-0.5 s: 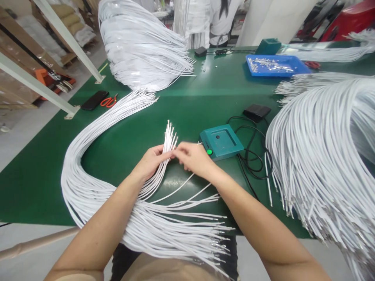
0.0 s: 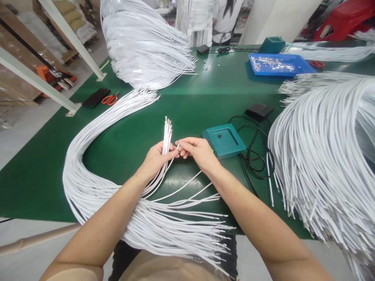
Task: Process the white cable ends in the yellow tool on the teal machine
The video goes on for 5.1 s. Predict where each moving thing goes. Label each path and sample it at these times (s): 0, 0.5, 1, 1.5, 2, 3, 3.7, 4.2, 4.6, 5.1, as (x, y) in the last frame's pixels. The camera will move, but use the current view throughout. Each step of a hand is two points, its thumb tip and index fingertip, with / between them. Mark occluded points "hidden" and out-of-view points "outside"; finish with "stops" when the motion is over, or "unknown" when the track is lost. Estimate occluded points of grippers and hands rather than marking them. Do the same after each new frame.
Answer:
left hand: (179, 152)/(174, 150) (182, 154)/(176, 154) (178, 152)/(173, 150) (178, 152)/(178, 138) (178, 152)/(177, 141) (181, 154)/(178, 146) (175, 151)/(176, 145) (178, 153)/(174, 150) stops
right hand: (179, 143)/(176, 144) (181, 138)/(181, 150) (179, 139)/(177, 146) (181, 145)/(178, 150) (193, 145)/(190, 146) (201, 136)/(203, 125) (172, 166)/(175, 172) (176, 147)/(178, 149) (178, 145)/(178, 146) (179, 139)/(179, 149)

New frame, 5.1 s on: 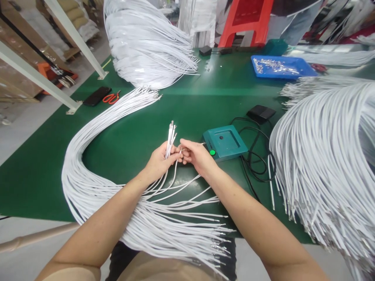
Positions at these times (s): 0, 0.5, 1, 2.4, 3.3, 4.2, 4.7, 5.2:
left hand: (182, 154)/(175, 153) (180, 154)/(175, 153) (180, 153)/(176, 151) (182, 153)/(179, 147) (175, 153)/(175, 145) (179, 153)/(174, 151) (183, 156)/(176, 153) (179, 152)/(174, 151)
right hand: (181, 140)/(180, 150) (181, 139)/(181, 150) (181, 142)/(181, 150) (193, 145)/(191, 146) (168, 190)/(174, 195) (181, 143)/(177, 145) (183, 138)/(180, 151) (183, 141)/(179, 145)

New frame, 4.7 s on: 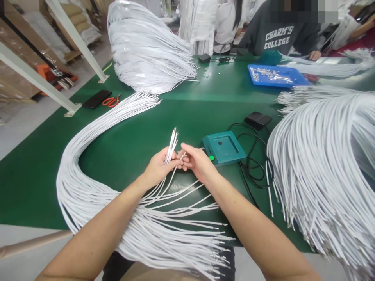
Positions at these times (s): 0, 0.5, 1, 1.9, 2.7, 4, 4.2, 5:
left hand: (182, 161)/(175, 159) (178, 157)/(173, 156) (178, 158)/(178, 145) (179, 159)/(177, 149) (181, 161)/(180, 155) (180, 159)/(172, 157) stops
right hand: (182, 144)/(179, 156) (182, 147)/(178, 150) (182, 151)/(181, 157) (192, 153)/(187, 153) (199, 144)/(200, 132) (179, 152)/(177, 155) (178, 150)/(176, 154) (180, 147)/(179, 156)

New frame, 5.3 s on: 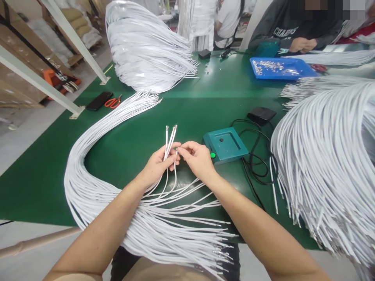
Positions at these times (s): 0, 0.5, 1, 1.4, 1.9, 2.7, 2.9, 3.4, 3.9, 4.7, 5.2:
left hand: (178, 156)/(179, 144) (178, 154)/(177, 146) (181, 156)/(179, 149) (181, 158)/(180, 150) (176, 155)/(175, 151) (180, 159)/(175, 154) (179, 155)/(172, 153) (181, 159)/(173, 158) (179, 156)/(171, 155) (179, 154)/(177, 144) (182, 156)/(178, 147)
right hand: (180, 149)/(179, 154) (192, 147)/(190, 148) (196, 149)/(192, 151) (203, 139)/(204, 129) (163, 185)/(171, 183) (179, 148)/(179, 152) (180, 147)/(179, 151) (179, 145)/(181, 156) (179, 144)/(180, 154) (186, 146)/(186, 145) (197, 149)/(192, 150)

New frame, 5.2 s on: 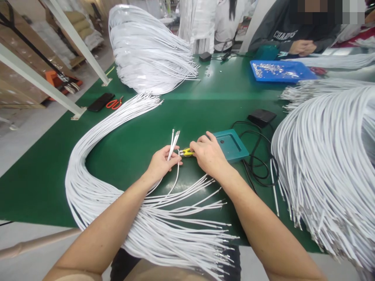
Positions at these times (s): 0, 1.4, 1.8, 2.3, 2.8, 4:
left hand: (183, 157)/(179, 149) (179, 156)/(177, 152) (182, 160)/(184, 154) (182, 156)/(173, 155) (182, 157)/(172, 157) (179, 155)/(175, 149)
right hand: (198, 151)/(193, 152) (166, 188)/(170, 189) (189, 141)/(189, 143) (180, 149)/(178, 152) (183, 143)/(181, 156) (182, 146)/(180, 153)

